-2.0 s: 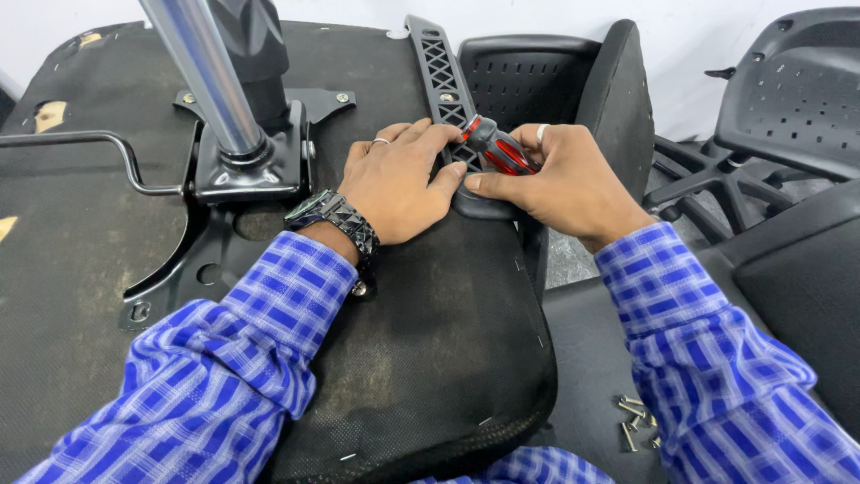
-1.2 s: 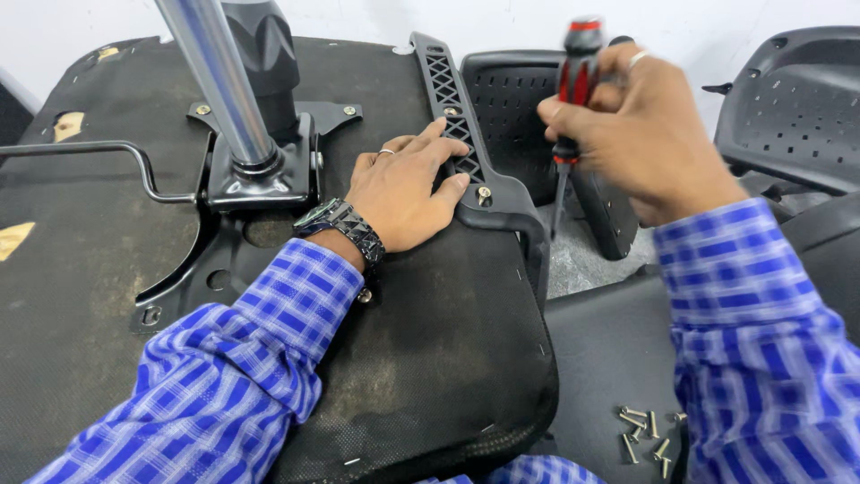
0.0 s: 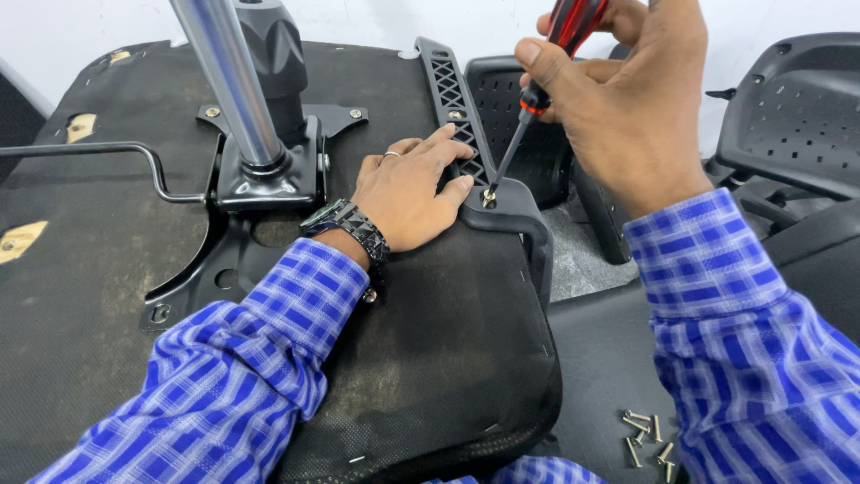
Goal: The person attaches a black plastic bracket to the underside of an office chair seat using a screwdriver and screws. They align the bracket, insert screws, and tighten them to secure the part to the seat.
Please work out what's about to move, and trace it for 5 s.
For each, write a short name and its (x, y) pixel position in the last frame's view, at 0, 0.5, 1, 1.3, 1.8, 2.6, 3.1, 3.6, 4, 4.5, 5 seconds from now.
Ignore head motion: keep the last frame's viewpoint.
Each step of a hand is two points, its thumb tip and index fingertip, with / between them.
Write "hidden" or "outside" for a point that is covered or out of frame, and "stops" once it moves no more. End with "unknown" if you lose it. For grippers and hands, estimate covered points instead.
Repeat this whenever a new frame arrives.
red and black screwdriver: (544, 81) (534, 75) (544, 79) (549, 80) (548, 84) (535, 85) (535, 84) (545, 83) (561, 85) (562, 83) (560, 69)
left hand: (465, 185)/(466, 154) (464, 185)/(465, 154) (463, 184)/(464, 154) (465, 187)/(466, 156) (480, 211)/(486, 191) (478, 212)/(482, 188) (479, 213)/(479, 179) stops
right hand: (534, 43)/outside (518, 32)/outside (565, 22)/outside (545, 28)/outside (533, 25)/outside (559, 29)/outside (556, 14)/outside (555, 8)/outside (591, 2)/outside (583, 8)/outside outside

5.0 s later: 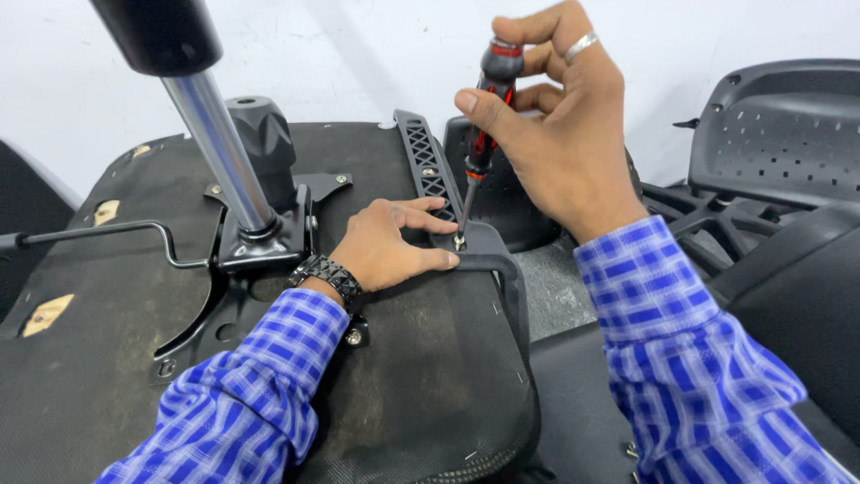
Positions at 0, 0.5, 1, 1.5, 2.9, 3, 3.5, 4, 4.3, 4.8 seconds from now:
red and black screwdriver: (484, 140) (487, 143) (479, 142) (476, 147) (477, 136) (472, 140) stops
brass-coloured screw: (460, 242) (460, 245) (454, 251) (452, 260) stops
black office chair seat with gas lift: (275, 301) (275, 301) (275, 301) (275, 301) (275, 301) (275, 301) (275, 301) (261, 302) (264, 299) (258, 314)
left hand: (451, 265)/(451, 235) (458, 275)/(451, 225) (465, 274)/(440, 207) (467, 273)/(437, 208) (465, 268)/(431, 208) (465, 270)/(430, 208) (413, 238)/(386, 211) (270, 144)/(249, 176) (252, 141)/(241, 167) (255, 153)/(254, 197)
right hand: (464, 92)/(495, 31) (482, 107)/(504, 48) (477, 102)/(500, 33) (469, 110)/(492, 36) (468, 100)/(505, 30) (468, 89)/(491, 11) (472, 92)/(494, 16) (469, 91)/(486, 19) (459, 100)/(477, 23) (463, 91)/(484, 21)

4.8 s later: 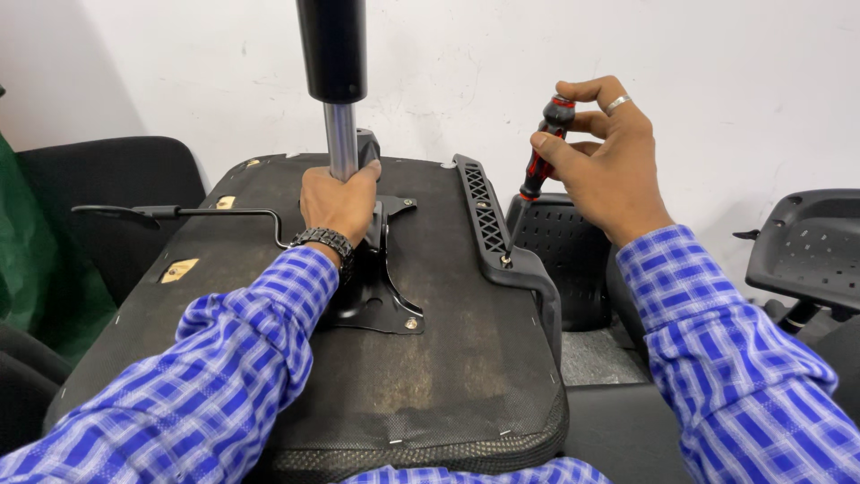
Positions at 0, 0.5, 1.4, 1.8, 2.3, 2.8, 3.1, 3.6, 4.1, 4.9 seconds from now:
left hand: (375, 165)/(365, 198) (444, 234)/(433, 199) (508, 279)/(491, 247) (503, 276)/(491, 240) (507, 289)/(487, 246) stops
right hand: (540, 139)/(562, 95) (539, 140)/(561, 89) (529, 147)/(553, 94) (536, 134)/(562, 87) (549, 131)/(573, 101) (560, 135)/(581, 101) (540, 137)/(564, 104) (540, 142)/(570, 107) (523, 142)/(553, 105) (528, 139)/(552, 96)

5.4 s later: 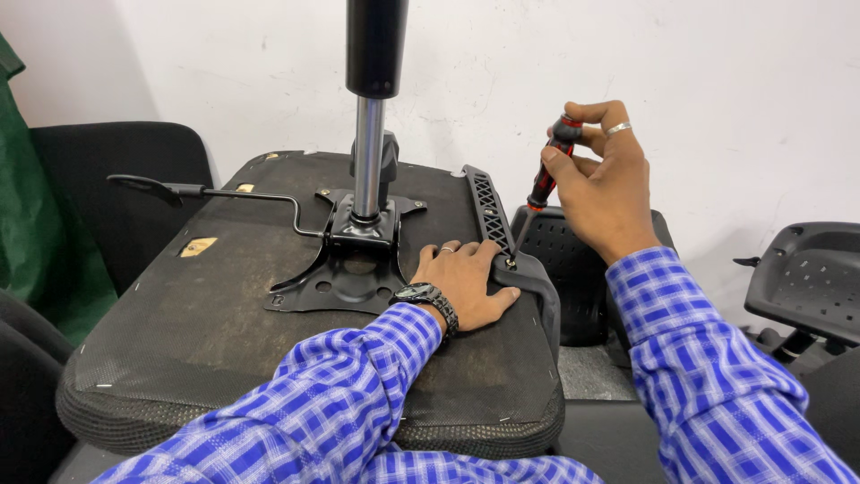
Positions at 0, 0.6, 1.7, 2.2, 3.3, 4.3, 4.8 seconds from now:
right hand: (549, 150)/(572, 114) (543, 154)/(571, 124) (549, 152)/(582, 123) (548, 149)/(575, 116) (540, 153)/(572, 124) (553, 161)/(587, 133) (556, 161)/(591, 133)

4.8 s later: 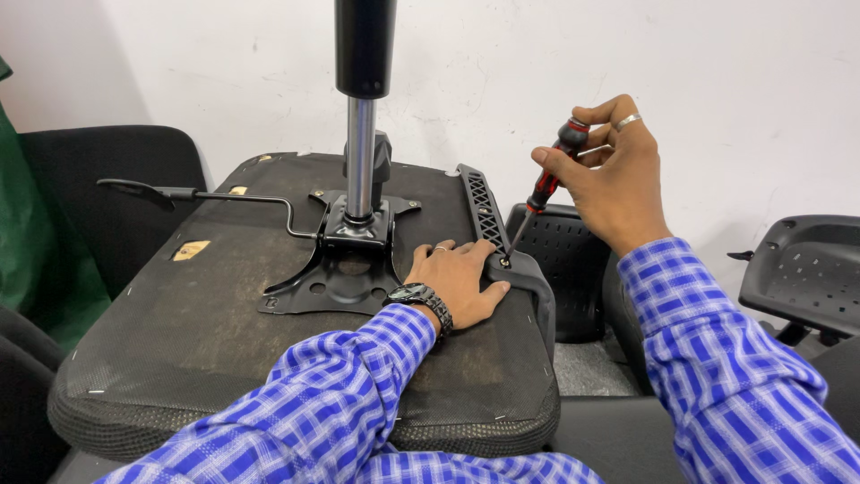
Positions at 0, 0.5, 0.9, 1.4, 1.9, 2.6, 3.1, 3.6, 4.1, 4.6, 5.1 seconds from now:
right hand: (547, 158)/(582, 129) (523, 149)/(554, 121) (532, 154)/(560, 127) (529, 157)/(559, 122) (517, 156)/(550, 123) (531, 154)/(559, 124) (529, 158)/(560, 124) (536, 157)/(566, 123) (531, 148)/(554, 118) (545, 148)/(569, 117) (537, 146)/(558, 117)

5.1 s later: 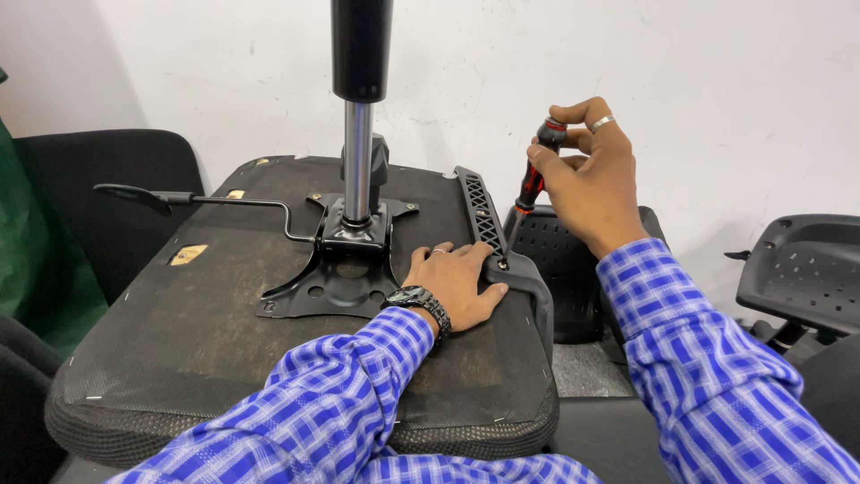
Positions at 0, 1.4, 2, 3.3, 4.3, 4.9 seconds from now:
right hand: (534, 148)/(554, 119) (535, 151)/(571, 129) (535, 151)/(562, 128) (530, 153)/(565, 126) (516, 151)/(540, 120) (529, 153)/(553, 121)

